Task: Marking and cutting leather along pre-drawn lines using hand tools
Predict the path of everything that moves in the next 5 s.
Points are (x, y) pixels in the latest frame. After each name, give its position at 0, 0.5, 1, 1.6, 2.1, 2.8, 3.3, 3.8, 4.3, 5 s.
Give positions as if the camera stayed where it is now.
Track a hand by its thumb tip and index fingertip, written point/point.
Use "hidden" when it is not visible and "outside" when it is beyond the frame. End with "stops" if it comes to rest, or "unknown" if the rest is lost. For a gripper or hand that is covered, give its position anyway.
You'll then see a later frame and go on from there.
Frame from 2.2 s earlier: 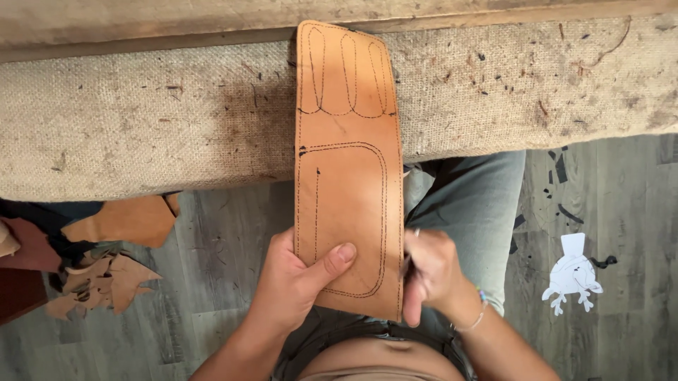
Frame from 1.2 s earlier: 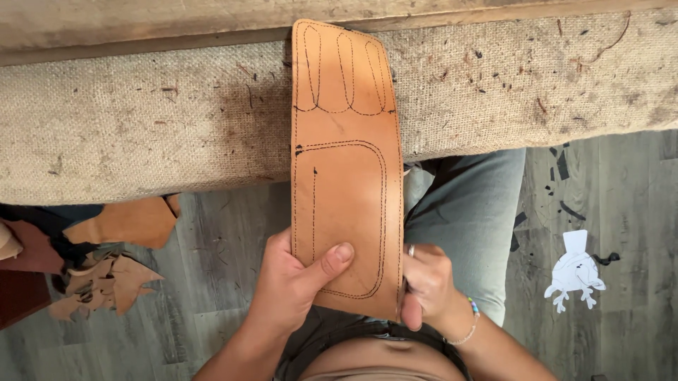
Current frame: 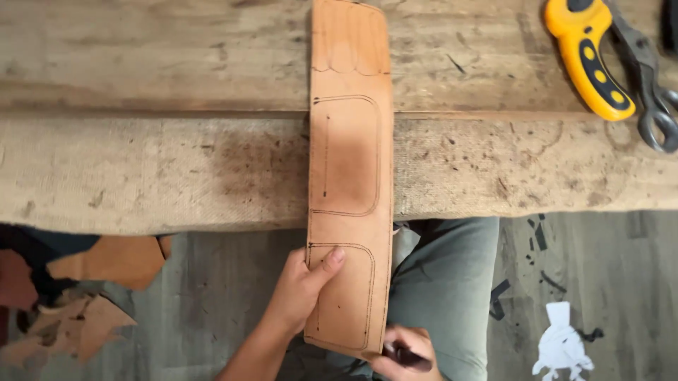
long tan stitched leather strip: (350, 185) (346, 195) (346, 210) (347, 211) (347, 212) (342, 218) (341, 218) (344, 221) stops
small dark-handled knife: (405, 356) (426, 266) (393, 230) (396, 239) (393, 246) (390, 245) (389, 252) (390, 260) (388, 259) (389, 271)
left hand: (341, 253)/(353, 250) (332, 263)/(345, 253) (323, 273)/(340, 262) (322, 275)/(340, 265) (324, 275)/(339, 267) (315, 283)/(334, 268) (315, 282)/(334, 267) (319, 285)/(335, 273) stops
right hand: (366, 353)/(380, 351) (420, 264)/(420, 272) (375, 304)/(395, 245) (381, 296)/(378, 223) (382, 302)/(392, 259) (377, 297)/(369, 229) (379, 288)/(382, 274) (380, 302)/(400, 276) (381, 304)/(370, 251) (379, 296)/(389, 289)

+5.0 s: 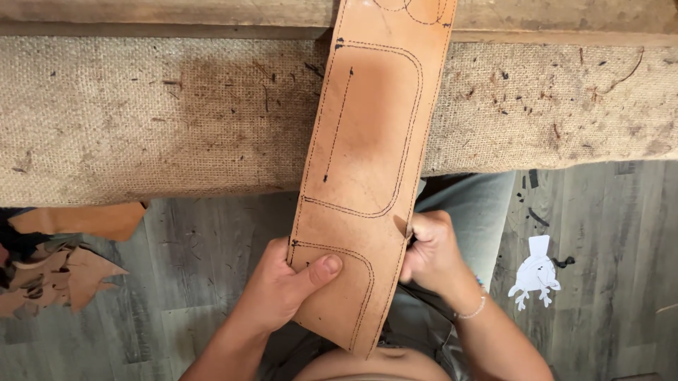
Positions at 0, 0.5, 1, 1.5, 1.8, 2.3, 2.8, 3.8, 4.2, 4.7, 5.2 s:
small dark-handled knife: (410, 235) (407, 226) (411, 225) (408, 224) (407, 229) (407, 242) (407, 230) (402, 242) (400, 238) (402, 249) (400, 263)
left hand: (335, 262)/(350, 243) (338, 261)/(350, 246) (340, 257)/(351, 243) (338, 254)/(348, 242) (340, 256)/(349, 240) (342, 257)/(351, 241) (340, 246)/(349, 232) stops
right hand: (403, 267)/(407, 253) (413, 309)/(378, 208) (414, 310)/(381, 200) (409, 309)/(386, 199) (416, 303)/(381, 211) (413, 297)/(415, 255) (392, 323)/(425, 239) (402, 317)/(381, 222) (408, 313)/(382, 223) (408, 314)/(396, 253) (404, 311)/(387, 261)

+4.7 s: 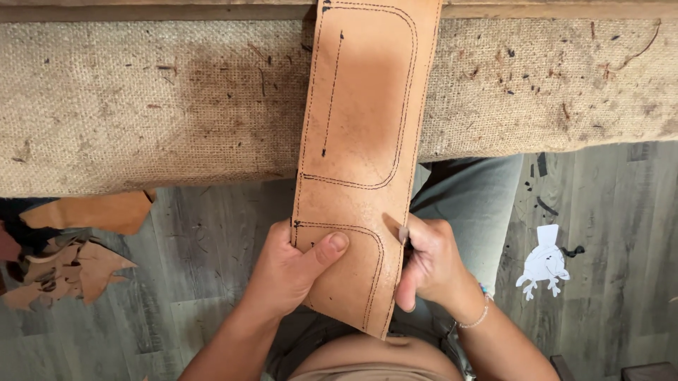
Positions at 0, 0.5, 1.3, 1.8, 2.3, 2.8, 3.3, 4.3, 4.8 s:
long tan stitched leather strip: (359, 166) (358, 167) (347, 159) (350, 160) (359, 149) (379, 97) (377, 127) (377, 134) (376, 140)
small dark-handled knife: (405, 238) (404, 253) (560, 152) (541, 174) (453, 228) (433, 281) (437, 186) (427, 199) (424, 201)
left hand: (341, 238)/(352, 221) (341, 238)/(350, 221) (335, 234)/(340, 212) (342, 238)/(348, 214) (356, 229)/(362, 208) (394, 222)/(391, 189) (371, 244)/(377, 225) (368, 220)/(371, 205) (367, 226)/(370, 209)
right hand: (412, 302)/(399, 243) (408, 300)/(390, 251) (503, 138)/(523, 176) (486, 164)/(514, 178) (445, 248)/(434, 234) (397, 286)/(407, 292) (431, 256)/(444, 203) (436, 263)/(398, 188) (438, 270)/(418, 200)

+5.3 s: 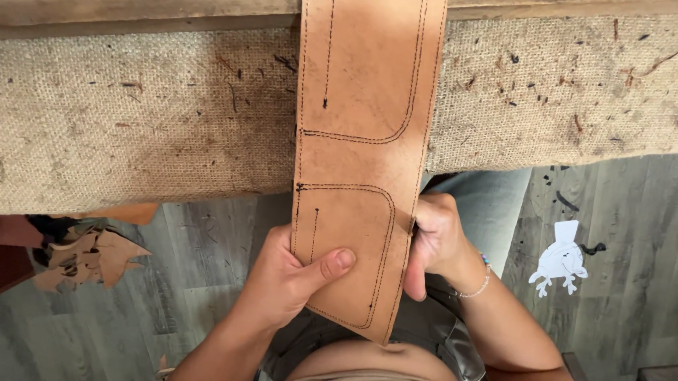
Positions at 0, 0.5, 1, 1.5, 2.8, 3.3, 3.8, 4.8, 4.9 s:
long tan stitched leather strip: (360, 161) (361, 162) (360, 164) (359, 165) (381, 91) (366, 98) (367, 184) (359, 203) (359, 205)
small dark-handled knife: (414, 228) (418, 226) (417, 237) (415, 254) hidden hidden hidden (418, 203) (419, 205)
left hand: (351, 256)/(358, 233) (351, 258)/(356, 235) (352, 261)/(357, 238) (352, 260)/(357, 236) (366, 222)/(378, 198) (354, 223)/(361, 205) (364, 200)/(365, 175) (345, 247)/(351, 219) (345, 249)/(352, 222)
right hand: (421, 292)/(415, 227) (424, 294)/(423, 224) (421, 296)/(402, 232) (422, 290)/(412, 253) unknown

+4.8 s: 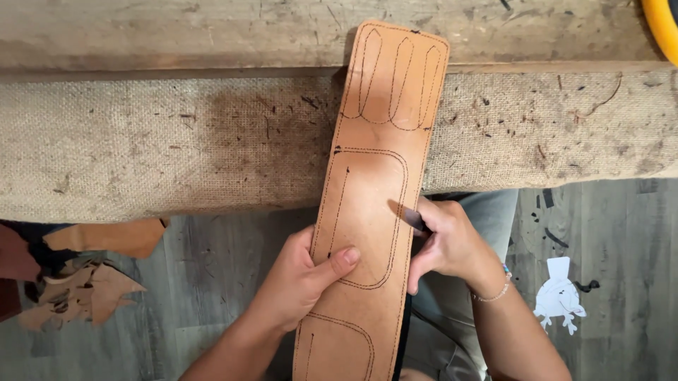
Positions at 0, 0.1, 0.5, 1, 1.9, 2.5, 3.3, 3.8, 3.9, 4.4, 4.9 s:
small dark-handled knife: (416, 220) (417, 222) (415, 228) (414, 234) (417, 236) (419, 234) (412, 245) (418, 239) (469, 203) (415, 228) (423, 212)
left hand: (356, 253)/(360, 232) (357, 254)/(361, 235) (357, 256)/(360, 235) (357, 259)/(357, 237) (358, 261)/(359, 240) (358, 262)/(358, 242) (357, 260)/(356, 239) (352, 263)/(352, 243) (351, 272)/(352, 252) stops
right hand: (414, 289)/(394, 204) (417, 289)/(395, 210) (412, 281)/(399, 222) (409, 275)/(404, 246) (421, 311)/(392, 215) (418, 310)/(402, 217) (404, 286)/(387, 256) (390, 246)/(380, 241) (445, 185)/(450, 221) (423, 286)/(394, 224) (440, 271)/(389, 195)

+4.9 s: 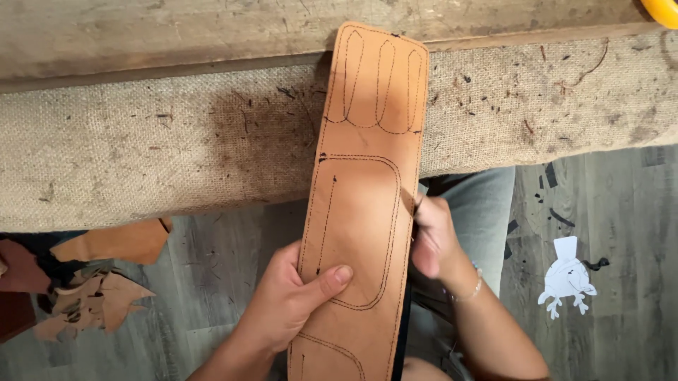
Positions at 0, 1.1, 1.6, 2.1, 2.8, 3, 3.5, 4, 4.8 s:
long tan stitched leather strip: (359, 223) (360, 225) (348, 232) (350, 254) (355, 257) (355, 258) (348, 254) (352, 260) (353, 263)
small dark-handled knife: (416, 208) (438, 256) (416, 222) (425, 228) (412, 233) (411, 233) (401, 253) (408, 240) (407, 258)
left hand: (347, 272)/(351, 250) (350, 276)/(352, 256) (334, 239)/(345, 213) (370, 254)/(361, 248) (357, 264)/(363, 248) (359, 264)/(365, 247) (352, 259)/(356, 243) (355, 266)/(362, 252) (356, 269)/(360, 259)
right hand: (436, 269)/(383, 193) (444, 210)/(434, 209) (378, 249)/(403, 257) (416, 241)/(421, 238) (407, 288)/(406, 242) (407, 287)/(402, 256) (385, 277)/(400, 267) (407, 303)/(403, 250) (402, 305)/(403, 263)

